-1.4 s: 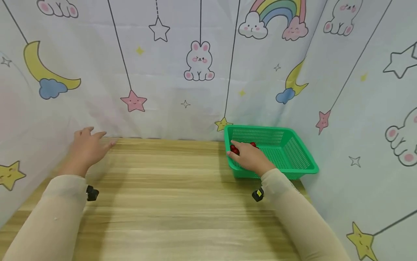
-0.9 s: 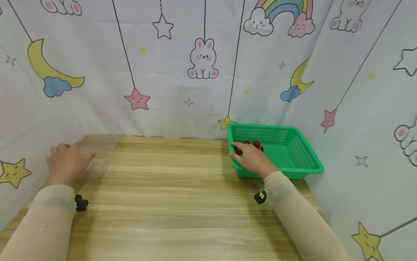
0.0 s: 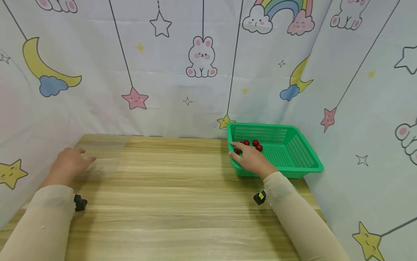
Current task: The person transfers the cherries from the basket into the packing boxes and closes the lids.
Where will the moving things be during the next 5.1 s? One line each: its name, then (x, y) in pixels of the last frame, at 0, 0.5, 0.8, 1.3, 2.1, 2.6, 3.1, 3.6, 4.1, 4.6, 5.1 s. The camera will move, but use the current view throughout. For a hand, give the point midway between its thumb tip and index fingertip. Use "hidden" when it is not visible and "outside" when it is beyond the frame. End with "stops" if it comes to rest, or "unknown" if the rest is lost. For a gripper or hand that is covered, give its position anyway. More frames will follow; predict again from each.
clear plastic clamshell box: (101, 154) (128, 155) (144, 156) (170, 158) (182, 159) (184, 158) (190, 158) stops
right hand: (225, 148) (225, 148) (225, 148) (225, 148) (225, 148) (225, 148) (225, 148) (234, 141) (247, 138) (251, 144) (254, 148)

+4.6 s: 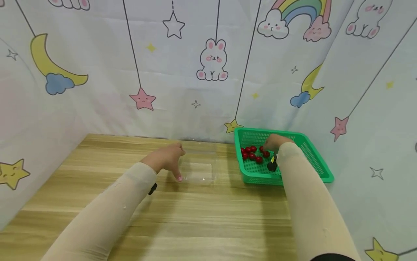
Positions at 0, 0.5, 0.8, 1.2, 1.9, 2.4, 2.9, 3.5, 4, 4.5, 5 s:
red cherry: (267, 154) hidden hidden hidden (212, 152) (192, 165) (184, 173) stops
right hand: (259, 149) (262, 153) (261, 153) (255, 143) (208, 153) (189, 166) (180, 172) (192, 157) (230, 133) (252, 137) (256, 145)

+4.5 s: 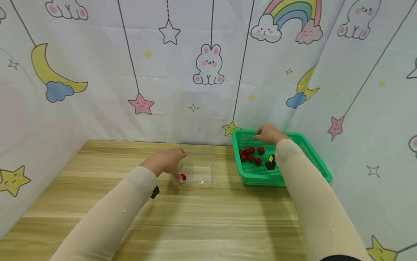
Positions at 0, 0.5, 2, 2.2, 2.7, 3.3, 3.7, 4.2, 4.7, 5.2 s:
red cherry: (261, 151) (261, 151) (247, 141) (236, 140) (207, 156) (192, 167) (187, 167) (184, 171) stops
right hand: (250, 138) (254, 147) (241, 141) (230, 141) (203, 156) (188, 168) (181, 170) (188, 163) (225, 143) (247, 148)

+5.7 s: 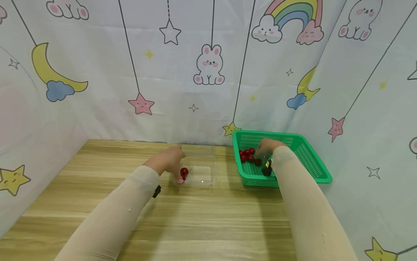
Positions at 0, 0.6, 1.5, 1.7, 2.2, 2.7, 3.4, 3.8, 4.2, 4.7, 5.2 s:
red cherry: (257, 162) (258, 162) (241, 142) (228, 147) (202, 164) (192, 176) (188, 178) stops
right hand: (251, 158) (252, 161) (239, 143) (223, 146) (198, 164) (188, 175) (185, 175) (201, 162) (223, 148) (242, 143) (246, 152)

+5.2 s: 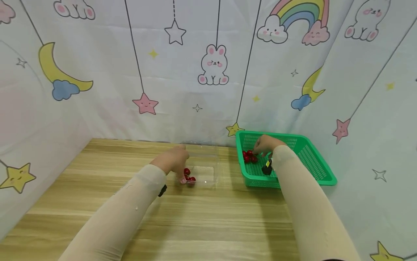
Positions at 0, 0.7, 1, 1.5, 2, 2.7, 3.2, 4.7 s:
red cherry: (254, 159) (254, 160) (256, 156) (249, 140) (216, 151) (195, 170) stops
right hand: (249, 153) (248, 160) (248, 153) (242, 140) (211, 152) (192, 171) (189, 170) (249, 145)

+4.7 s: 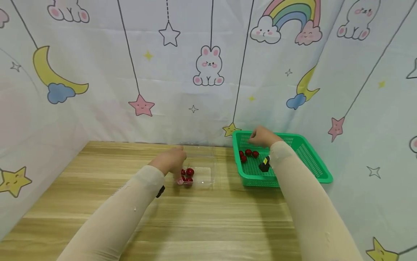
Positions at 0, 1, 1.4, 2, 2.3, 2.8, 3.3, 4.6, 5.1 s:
red cherry: (255, 154) (255, 154) (254, 152) (237, 139) (216, 153) (200, 172) (196, 179) (199, 182) (199, 182)
right hand: (246, 144) (246, 155) (247, 151) (230, 142) (211, 154) (196, 173) (194, 178) (239, 146) (239, 150)

